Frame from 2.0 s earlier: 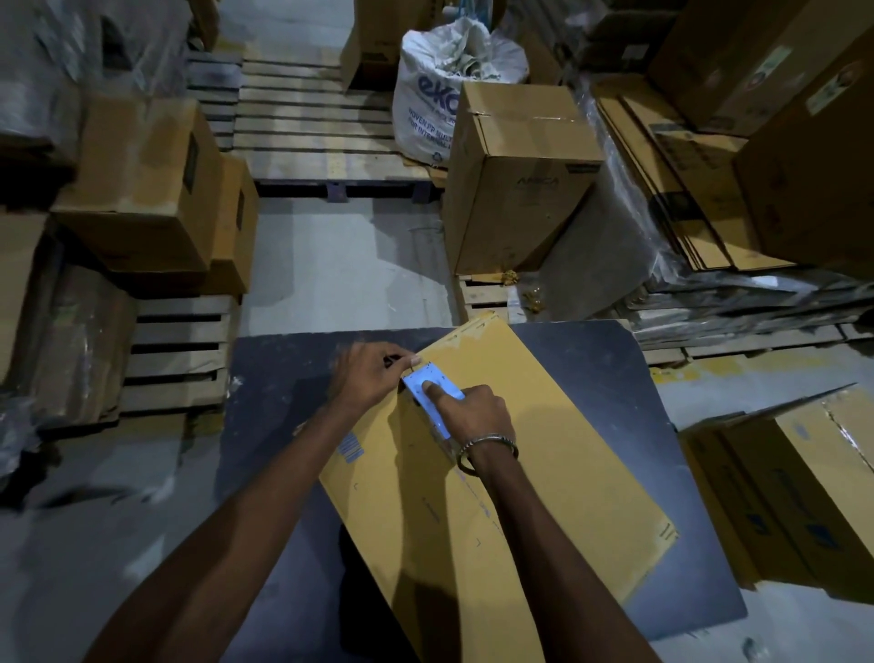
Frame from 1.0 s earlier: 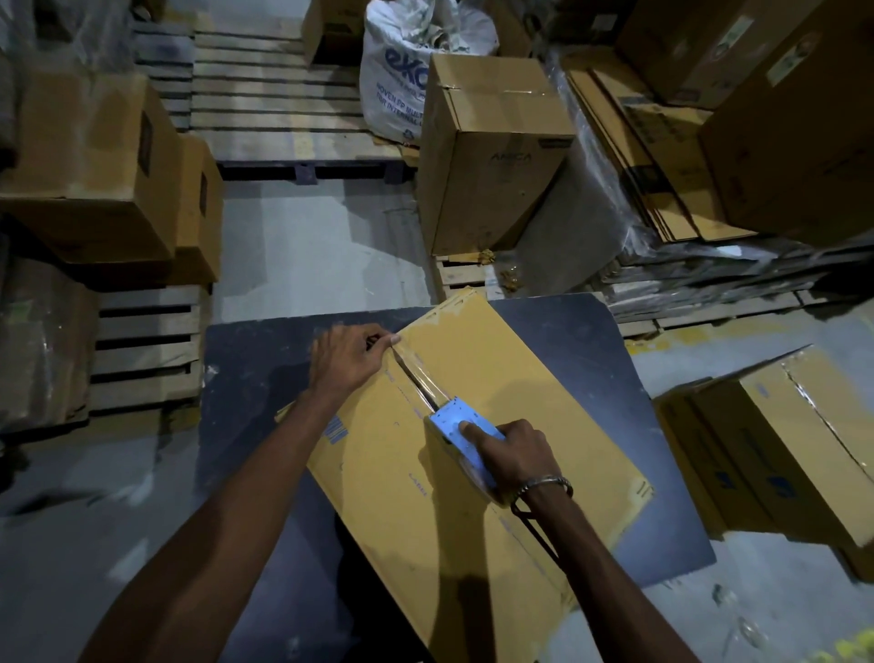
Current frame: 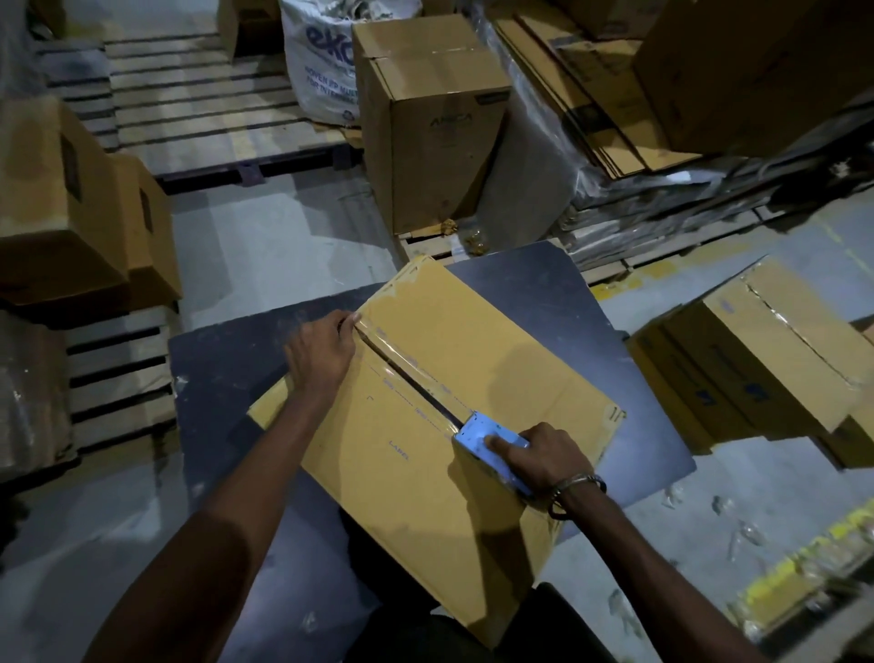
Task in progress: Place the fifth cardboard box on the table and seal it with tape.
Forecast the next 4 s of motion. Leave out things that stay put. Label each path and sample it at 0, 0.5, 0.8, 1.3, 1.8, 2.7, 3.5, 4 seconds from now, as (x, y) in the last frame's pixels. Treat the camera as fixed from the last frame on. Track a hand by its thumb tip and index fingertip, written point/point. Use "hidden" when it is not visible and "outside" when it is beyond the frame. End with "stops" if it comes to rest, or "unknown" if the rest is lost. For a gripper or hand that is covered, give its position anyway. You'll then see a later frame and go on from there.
yellow-brown cardboard box: (440, 431) (441, 422) (447, 423) (446, 420) (446, 424) (471, 433) stops
blue tape dispenser: (494, 448) (497, 451) (502, 453) (534, 479) (581, 518) (594, 533) (620, 561) (626, 571)
left hand: (350, 313)/(345, 318) (439, 393)/(406, 356) (442, 395)/(409, 356) (442, 395)/(409, 356) (446, 396)/(411, 355) (574, 574)/(539, 475) (559, 556)/(539, 476) (561, 558)/(539, 477)
right hand: (487, 432)/(527, 463) (490, 435)/(529, 463) (492, 439)/(533, 465) (526, 467)/(561, 490) (574, 503)/(607, 537) (592, 522)/(622, 550) (615, 548)/(658, 591) (625, 557)/(650, 595)

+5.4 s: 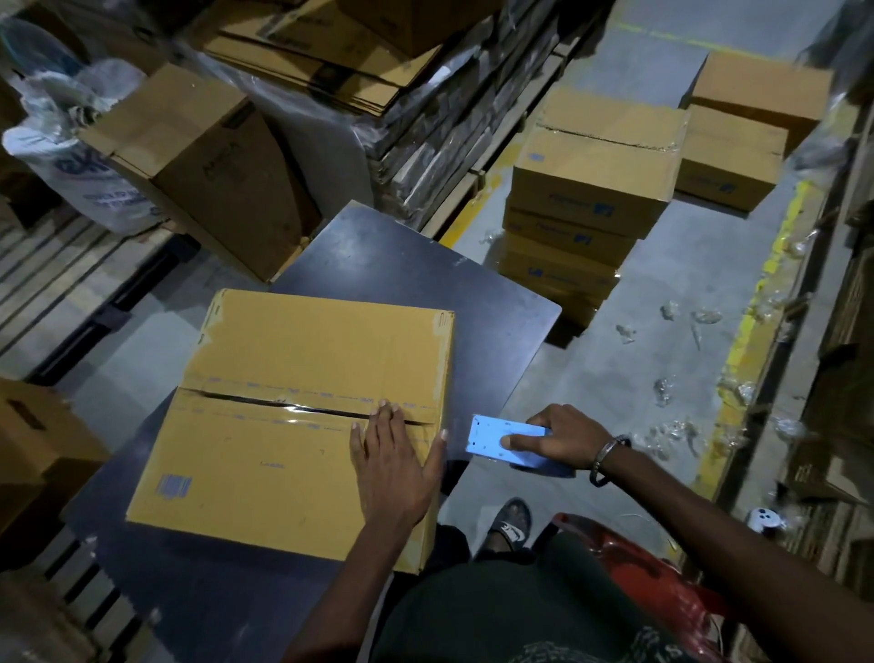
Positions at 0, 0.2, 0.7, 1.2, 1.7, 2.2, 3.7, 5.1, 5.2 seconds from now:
blue tape dispenser: (513, 443) (501, 446) (487, 446) (495, 453) (525, 363) (512, 318) (518, 324) stops
left hand: (439, 434)/(394, 414) (439, 436)/(392, 413) (440, 443)/(392, 412) (443, 442)/(392, 411) (443, 444)/(392, 411) (442, 443)/(393, 411) (405, 450)/(390, 410) (347, 431)/(329, 389) (321, 427)/(300, 390)
right hand: (504, 437)/(546, 454) (493, 439)/(537, 456) (473, 437)/(511, 444) (479, 444)/(495, 455) (513, 358)/(543, 373) (510, 331)/(523, 328) (452, 403)/(416, 411) (386, 357)/(415, 327) (361, 384)/(395, 344)

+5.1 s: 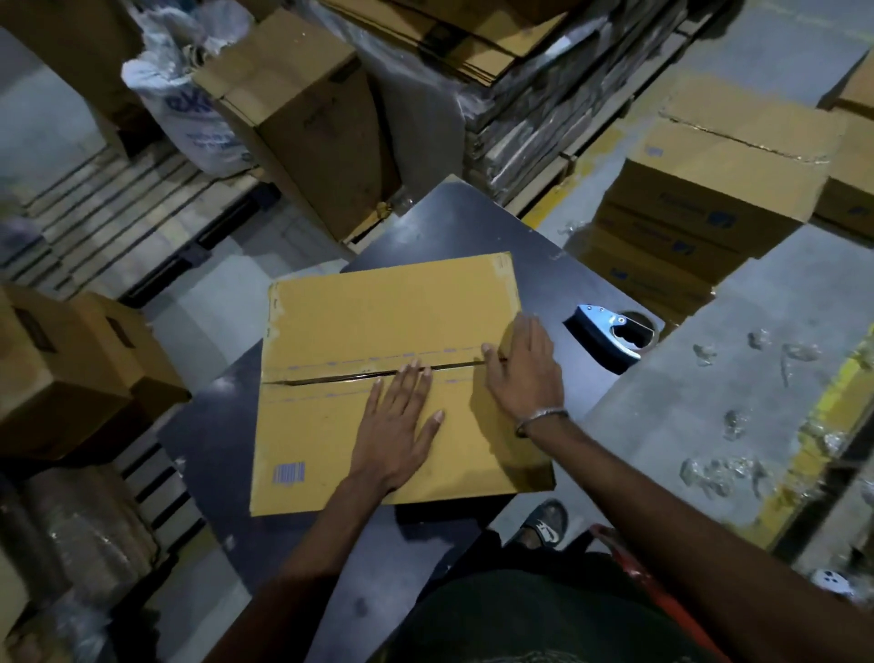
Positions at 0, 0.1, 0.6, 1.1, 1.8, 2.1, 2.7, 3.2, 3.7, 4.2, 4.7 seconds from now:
yellow-brown cardboard box: (399, 379) (392, 377) (394, 375) (385, 365) (391, 394) (402, 391) (412, 383) (410, 377) (399, 372) stops
blue tape dispenser: (617, 334) (617, 334) (617, 334) (617, 334) (617, 334) (611, 328) (607, 334) (574, 293) (533, 294) (515, 298) (505, 300)
left hand: (437, 415)/(424, 370) (412, 406)/(395, 365) (294, 371)/(254, 373) (296, 370)/(249, 371) (369, 411)/(354, 371) (453, 347)/(449, 323) (488, 274)/(414, 241) (491, 251)/(476, 239) (492, 254)/(501, 262) (472, 249)/(479, 263) (459, 262)/(466, 269)
right hand: (488, 349)/(518, 322) (459, 371)/(496, 336) (450, 375)/(490, 337) (452, 345)/(503, 311) (480, 318)/(492, 286) (567, 308)/(578, 305) (605, 341)/(620, 328) (584, 300)/(596, 293) (531, 293)/(562, 296) (508, 294)/(506, 288) (499, 285)/(498, 293)

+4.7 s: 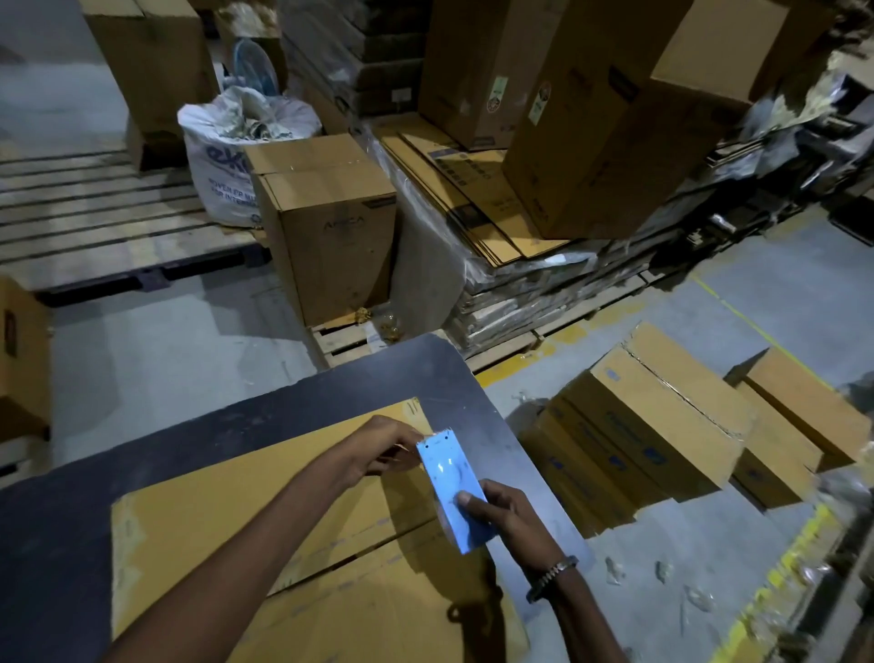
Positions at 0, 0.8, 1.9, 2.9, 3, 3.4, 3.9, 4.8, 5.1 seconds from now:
yellow-brown cardboard box: (317, 571) (318, 559) (321, 573) (321, 573) (320, 576) (318, 576) (318, 593) (317, 613) (327, 623)
blue tape dispenser: (455, 489) (436, 423) (443, 439) (465, 495) (464, 496) (484, 541) (508, 595) outside outside
left hand: (425, 444)/(429, 453) (409, 401)/(400, 407) (402, 404)/(417, 399) (430, 414)/(415, 411) (436, 418)/(416, 415) (434, 421)/(417, 415) (452, 438)/(438, 408) (487, 488)/(441, 445) (508, 527)/(462, 478)
right hand: (459, 496)/(454, 499) (430, 416)/(434, 428) (444, 423)/(447, 432) (469, 479)/(476, 502) (473, 486)/(472, 510) (487, 526)/(493, 555) (508, 577)/(513, 599) (542, 662)/outside (543, 662)/outside

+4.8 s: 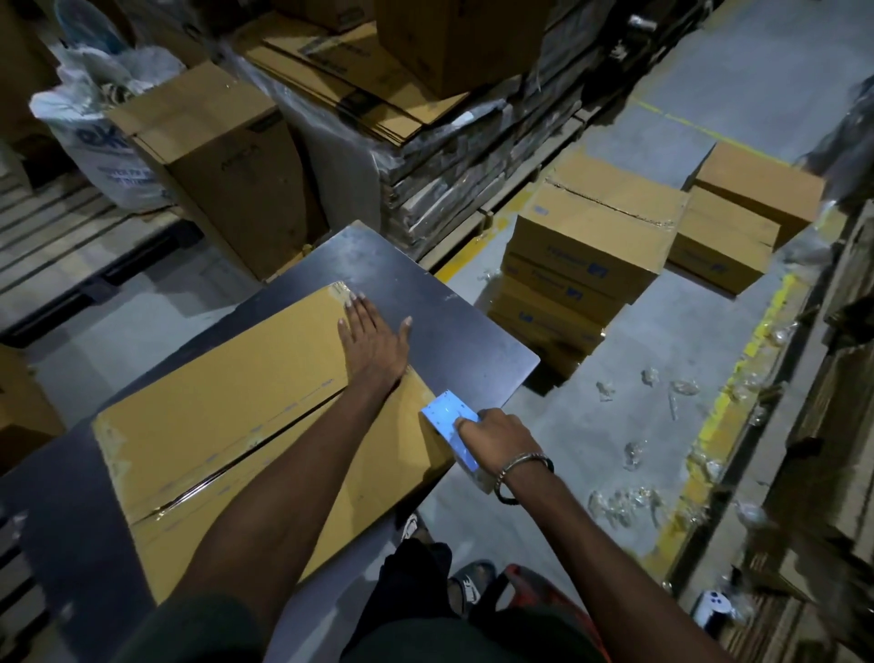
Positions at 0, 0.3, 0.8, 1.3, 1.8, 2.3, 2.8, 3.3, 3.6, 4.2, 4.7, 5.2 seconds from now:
yellow-brown cardboard box: (270, 440) (279, 442) (273, 430) (276, 432) (275, 431) (278, 429) (284, 421) (281, 413) (280, 416) (282, 420) (280, 420) (273, 425)
blue tape dispenser: (457, 431) (457, 429) (467, 431) (492, 466) (507, 492) (482, 469) (492, 477) (496, 379) (477, 367) stops
left hand: (406, 321)/(358, 301) (431, 344)/(383, 321) (424, 334)/(381, 312) (425, 334)/(384, 308) (430, 336)/(385, 307) (426, 333)/(386, 309) (421, 329)/(385, 311) (399, 357)/(376, 336) (397, 369)/(377, 344) (400, 367)/(379, 343) (398, 369)/(378, 345) (385, 367)/(379, 346)
right hand: (463, 417)/(472, 429) (464, 417)/(469, 435) (469, 418)/(478, 439) (499, 458)/(509, 481) (516, 488)/(530, 514) (494, 467)/(500, 484) (495, 470)/(521, 494) (495, 395)/(504, 393) (483, 390)/(486, 376) (454, 430)/(464, 414) (456, 389)/(436, 417) (412, 404)/(435, 385)

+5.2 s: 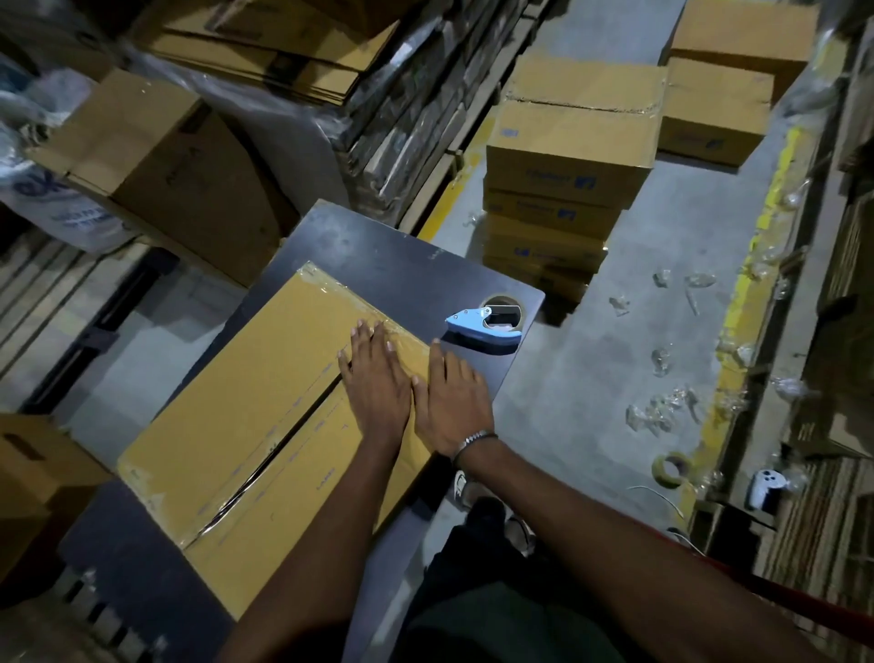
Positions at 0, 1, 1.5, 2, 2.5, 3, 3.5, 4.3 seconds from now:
left hand: (385, 347)/(373, 327) (367, 353)/(355, 336) (307, 362)/(272, 353) stops
right hand: (422, 377)/(441, 350) (374, 328)/(393, 319) (346, 298)/(373, 318) (302, 268)/(334, 275) (270, 268)/(313, 236) (263, 275)/(305, 283) (260, 293)/(301, 286) (329, 314)/(351, 286)

